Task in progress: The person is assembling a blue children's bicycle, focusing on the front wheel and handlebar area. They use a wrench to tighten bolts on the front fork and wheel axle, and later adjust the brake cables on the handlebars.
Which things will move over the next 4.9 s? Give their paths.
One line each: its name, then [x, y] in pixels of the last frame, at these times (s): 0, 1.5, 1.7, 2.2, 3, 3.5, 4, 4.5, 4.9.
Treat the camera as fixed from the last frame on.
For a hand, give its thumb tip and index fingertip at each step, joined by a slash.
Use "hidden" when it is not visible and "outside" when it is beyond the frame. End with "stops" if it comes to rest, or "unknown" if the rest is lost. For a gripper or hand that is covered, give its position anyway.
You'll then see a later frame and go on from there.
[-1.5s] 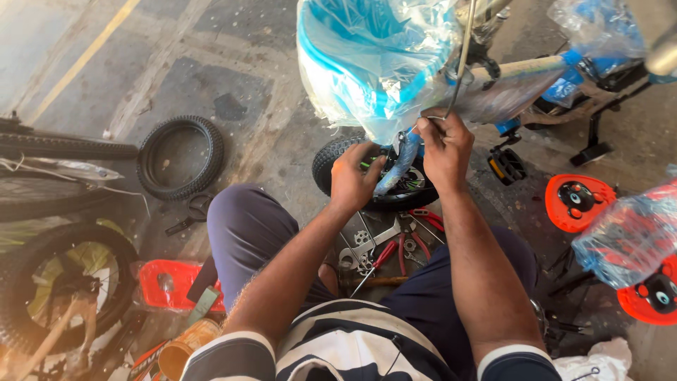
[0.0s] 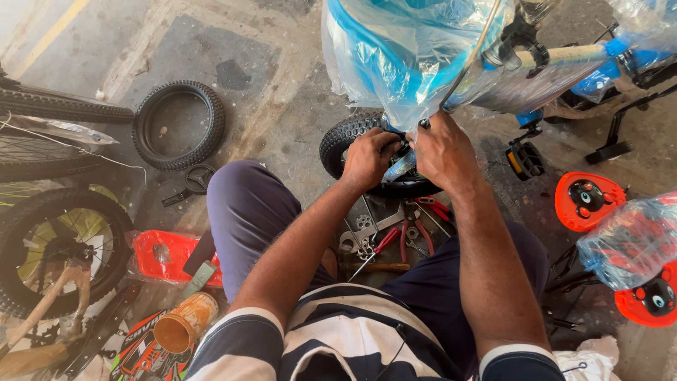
blue children's bicycle with basket: [487, 74] [465, 78] [468, 78] [473, 81] [498, 76] [509, 77] [506, 81] [505, 85] [513, 84]
small dark socket wrench: [423, 125] [416, 141] [415, 141] [411, 142] [421, 156] [417, 156] [439, 157] [468, 133] [424, 168]
left hand: [397, 146]/[397, 138] [397, 145]/[397, 139] [397, 145]/[397, 140] [396, 156]/[380, 115] [398, 159]/[406, 114] [404, 155]/[412, 110] [403, 159]/[413, 112] [405, 160]/[415, 117] [415, 164]/[405, 125]
right hand: [412, 143]/[413, 129] [411, 144]/[416, 134] [409, 145]/[414, 138] [410, 144]/[410, 133] [413, 155]/[421, 152] [408, 151]/[416, 160] [434, 148]/[439, 151] [448, 116]/[454, 113] [417, 167]/[419, 166]

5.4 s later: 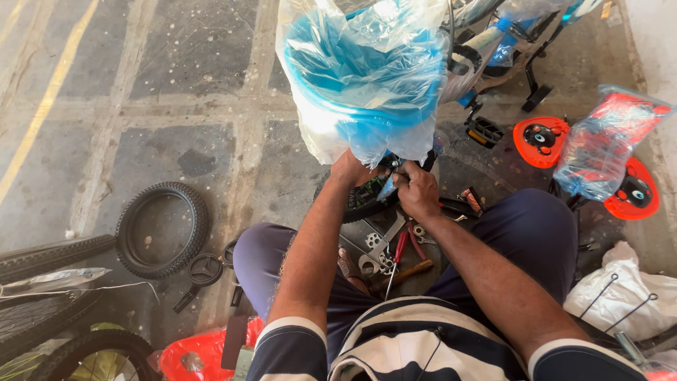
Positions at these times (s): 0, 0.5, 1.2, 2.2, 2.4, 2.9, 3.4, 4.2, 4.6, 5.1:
blue children's bicycle with basket: [434, 76] [443, 73] [444, 79] [440, 87] [442, 87] [446, 88] [438, 103] [434, 127] [425, 98] [434, 84]
small dark socket wrench: [401, 171] [401, 160] [405, 164] [404, 168] [404, 171] [418, 175] [414, 180] [416, 209] hidden hidden
left hand: [388, 175]/[378, 142] [384, 168]/[374, 148] [389, 171]/[369, 146] [390, 168]/[378, 147] [391, 173]/[378, 155] [395, 173]/[373, 157] [400, 177]/[380, 153] [396, 163]/[387, 151] [384, 165]/[378, 150] [389, 167]/[371, 144]
right hand: [394, 174]/[399, 176] [400, 170]/[398, 154] [405, 174]/[407, 167] [401, 172]/[400, 167] [401, 176]/[399, 162] [410, 177]/[413, 174] [410, 180]/[416, 171] [421, 215]/[422, 206] [408, 242]/[407, 236] [416, 225]/[421, 214]

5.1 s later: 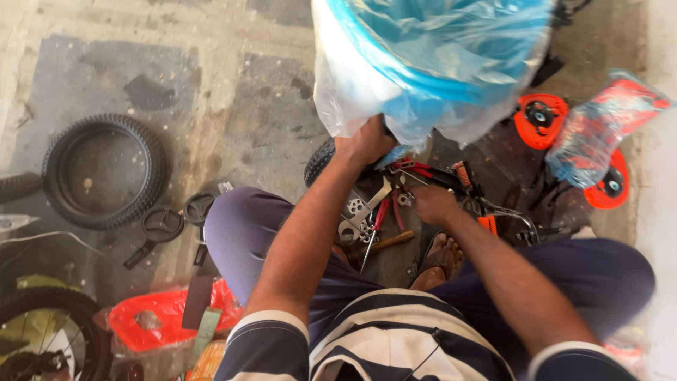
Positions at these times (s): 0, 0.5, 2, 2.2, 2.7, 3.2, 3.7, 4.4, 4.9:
blue children's bicycle with basket: [476, 37] [484, 39] [498, 11] outside outside outside [493, 21] stops
small silver wrench: [408, 193] [442, 131] [409, 150] [431, 133] [430, 126] [430, 117] [440, 124] [431, 139] [427, 136]
left hand: [401, 135]/[382, 103] [401, 140]/[387, 97] [401, 123]/[386, 90] [401, 116]/[383, 77] [407, 131]/[387, 71] [412, 117]/[389, 85] [412, 129]/[390, 90] stops
right hand: [410, 196]/[416, 184] [438, 128]/[442, 118] [402, 157]/[411, 149] [427, 145]/[435, 129] [419, 123]/[418, 126] [420, 123]/[428, 106] [440, 130]/[440, 121] [428, 134]/[430, 129] [423, 132]/[433, 126]

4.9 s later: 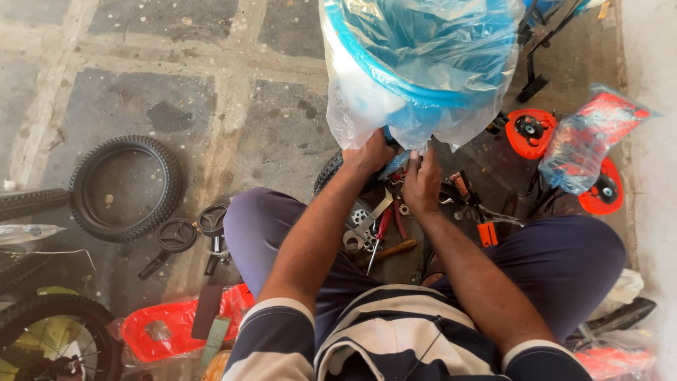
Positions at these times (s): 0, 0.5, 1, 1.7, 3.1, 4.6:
blue children's bicycle with basket: [471, 53] [472, 55] [469, 47] [465, 56] [502, 38] [394, 177]
small silver wrench: [419, 158] [427, 155] [420, 162] [425, 156] [419, 231] [419, 231]
left hand: [402, 150]/[386, 116] [401, 147]/[385, 120] [401, 144]/[384, 118] [401, 146]/[384, 121] [412, 118]/[395, 74] [335, 191]/[332, 182]
right hand: [416, 155]/[424, 149] [419, 152]/[424, 143] [430, 149]/[428, 145] [431, 147]/[432, 142] [480, 119]/[472, 69] [438, 220]/[441, 218]

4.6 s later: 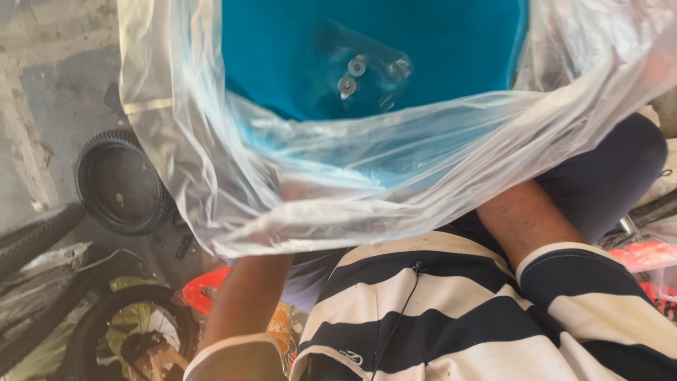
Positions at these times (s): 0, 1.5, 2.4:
blue children's bicycle with basket: [391, 85] outside outside
red-handled pliers: hidden [403, 168] outside
right hand: [449, 123]/[455, 118] [411, 181]/[391, 159] outside

